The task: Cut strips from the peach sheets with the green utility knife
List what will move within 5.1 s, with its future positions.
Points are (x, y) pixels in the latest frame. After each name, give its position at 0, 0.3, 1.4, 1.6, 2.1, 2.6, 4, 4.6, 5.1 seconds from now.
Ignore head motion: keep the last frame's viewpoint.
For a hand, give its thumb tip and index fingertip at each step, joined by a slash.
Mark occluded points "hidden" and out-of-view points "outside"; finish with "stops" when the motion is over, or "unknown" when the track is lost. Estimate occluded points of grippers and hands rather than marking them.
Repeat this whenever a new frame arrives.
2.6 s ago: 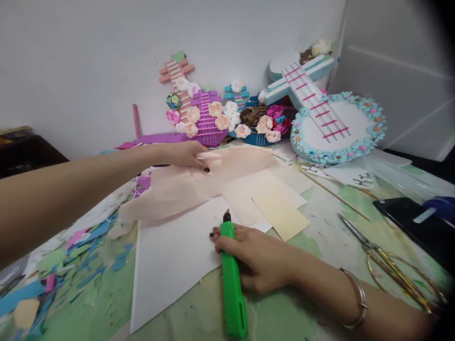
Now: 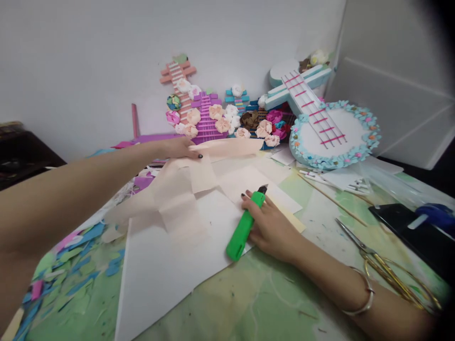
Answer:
green utility knife: (246, 224) (259, 212) (274, 203) (273, 211) (308, 185) (300, 187) (288, 204) (274, 233) (267, 245)
large peach paper sheet: (199, 175) (193, 173) (161, 65) (149, 49) (184, 185) (194, 191) (184, 199) (180, 204) (174, 209)
small yellow paper rectangle: (290, 218) (294, 193) (306, 218) stops
left hand: (201, 160)/(197, 156) (199, 154)/(198, 150) outside outside (196, 172)/(186, 169) (198, 181)/(194, 180) (196, 176)/(192, 175) (183, 179)/(178, 183) (176, 181)/(172, 183)
right hand: (248, 231)/(239, 213) (262, 217)/(260, 205) (281, 205)/(273, 196) (275, 210)/(269, 205) (289, 183)/(295, 179) (283, 189)/(295, 178) (290, 201)/(284, 196) (266, 228)/(259, 223) (258, 240)/(249, 234)

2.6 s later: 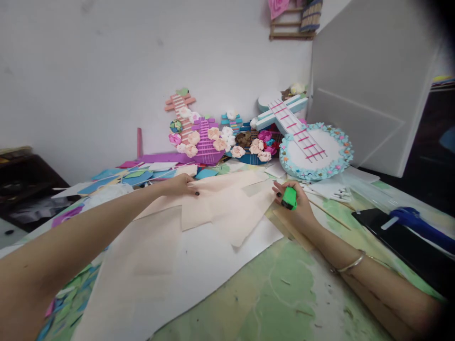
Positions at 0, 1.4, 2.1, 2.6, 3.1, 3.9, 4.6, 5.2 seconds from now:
green utility knife: (289, 197) (281, 213) (269, 240) (264, 251) (262, 254) (293, 212) (300, 215) (298, 197)
large peach paper sheet: (196, 205) (186, 213) (182, 218) (177, 223) (174, 224) (161, 210) stops
small yellow paper rectangle: (289, 223) (289, 223) (289, 223) (289, 223) (289, 223) (302, 229) (296, 224) (266, 205)
left hand: (200, 195)/(195, 194) (197, 191)/(194, 190) (185, 194)/(180, 198) (178, 196)/(175, 199) (176, 198)/(175, 197) (223, 314)/(225, 272) (210, 290)/(229, 273) (213, 287)/(225, 269)
right hand: (275, 199)/(285, 189) (283, 210)/(277, 206) (262, 236)/(256, 231) (256, 248)/(248, 242) (256, 249)/(247, 245) (294, 220)/(290, 209) (305, 226)/(298, 212) (276, 192)/(288, 187)

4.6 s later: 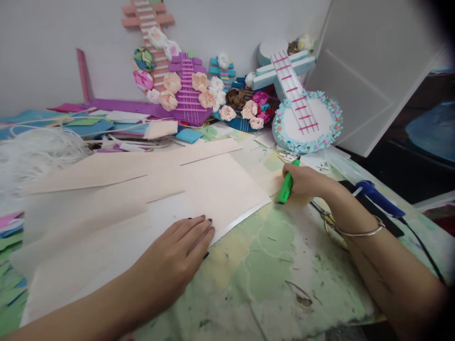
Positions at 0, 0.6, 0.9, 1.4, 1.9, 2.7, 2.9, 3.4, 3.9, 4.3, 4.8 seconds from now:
green utility knife: (287, 183) (300, 163) (233, 187) (231, 196) (230, 197) (231, 197) (231, 196) (231, 195) (230, 197) (225, 202) (228, 205)
small yellow paper rectangle: (283, 190) (264, 169) (212, 192) (207, 197) (207, 199) stops
left hand: (200, 250)/(220, 234) (203, 248)/(216, 231) (202, 250)/(215, 232) (172, 193)/(183, 188) (171, 196)/(181, 185) (172, 207)/(177, 182) (173, 208)/(177, 182) (172, 208)/(177, 182) (189, 251)/(196, 219) (206, 286)/(210, 228) (206, 277)/(208, 228)
right hand: (290, 192)/(286, 180) (277, 156)/(290, 152) (223, 184)/(228, 180) (226, 191)/(225, 185) (224, 191)/(226, 186) (224, 191)/(225, 186) (221, 189)/(225, 185) (220, 189)/(226, 185) (224, 195)/(223, 189) (229, 198)/(221, 191) (229, 201)/(222, 194)

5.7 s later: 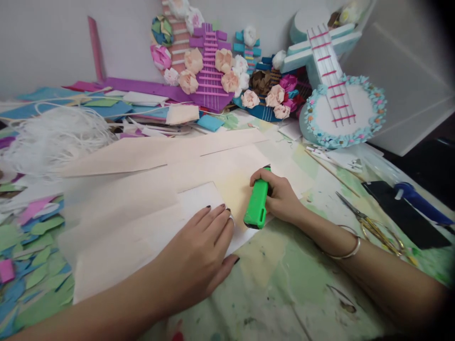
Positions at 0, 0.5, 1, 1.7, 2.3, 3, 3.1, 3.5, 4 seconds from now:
green utility knife: (257, 202) (257, 202) (257, 203) (256, 203) (266, 199) (258, 186) stops
left hand: (237, 252)/(236, 223) (233, 252)/(243, 225) (232, 251)/(243, 225) (230, 249)/(245, 224) (231, 247)/(246, 227) (231, 246)/(254, 230) stops
right hand: (260, 196)/(253, 189) (260, 197)/(253, 190) (260, 198)/(252, 190) (261, 197)/(252, 191) (260, 197)/(259, 191) (253, 188)/(249, 179) stops

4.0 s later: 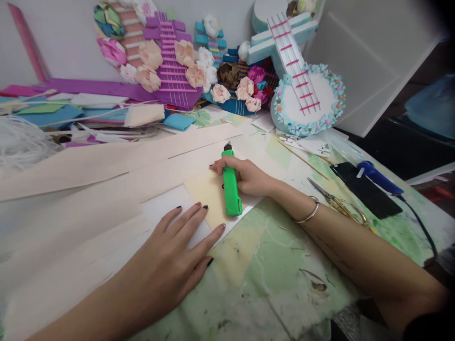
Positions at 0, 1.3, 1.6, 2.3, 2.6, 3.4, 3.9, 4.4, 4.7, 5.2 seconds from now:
green utility knife: (230, 183) (231, 183) (231, 183) (232, 184) (232, 184) (231, 185) (231, 186) (231, 184) (241, 192) (240, 205)
left hand: (203, 250)/(224, 228) (201, 250)/(224, 229) (203, 251)/(224, 229) (200, 249)/(224, 228) (206, 251)/(214, 217) (209, 249)/(215, 218) (209, 249)/(216, 218) (210, 250)/(217, 218) (210, 250)/(217, 218) (83, 257)/(75, 262)
right hand: (229, 186)/(220, 177) (230, 186)/(220, 177) (230, 187)/(220, 177) (227, 187)/(218, 177) (231, 188)/(219, 178) (231, 186)/(219, 180) (230, 185)/(219, 179) (227, 183)/(219, 177) (229, 194)/(223, 183) (232, 206)/(224, 201)

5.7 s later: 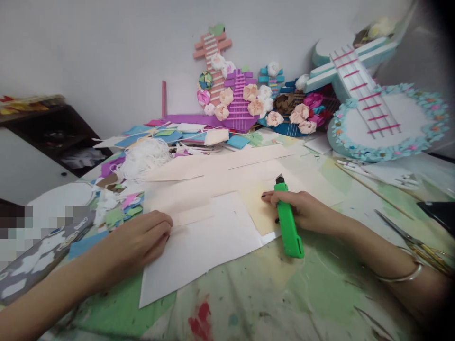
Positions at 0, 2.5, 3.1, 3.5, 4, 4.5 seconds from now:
green utility knife: (287, 219) (286, 221) (285, 222) (326, 161) (306, 180) (303, 189)
large peach paper sheet: (209, 186) (217, 176) stops
left hand: (166, 234)/(172, 237) (272, 263)/(293, 249) (264, 204)/(267, 197) (269, 220)/(267, 196) (270, 222)/(269, 197) (270, 222)/(268, 202)
right hand: (277, 217)/(269, 211) (280, 218)/(274, 214) (282, 217)/(277, 214) (297, 160)/(285, 161) (281, 173)/(275, 167) (274, 183)/(271, 177)

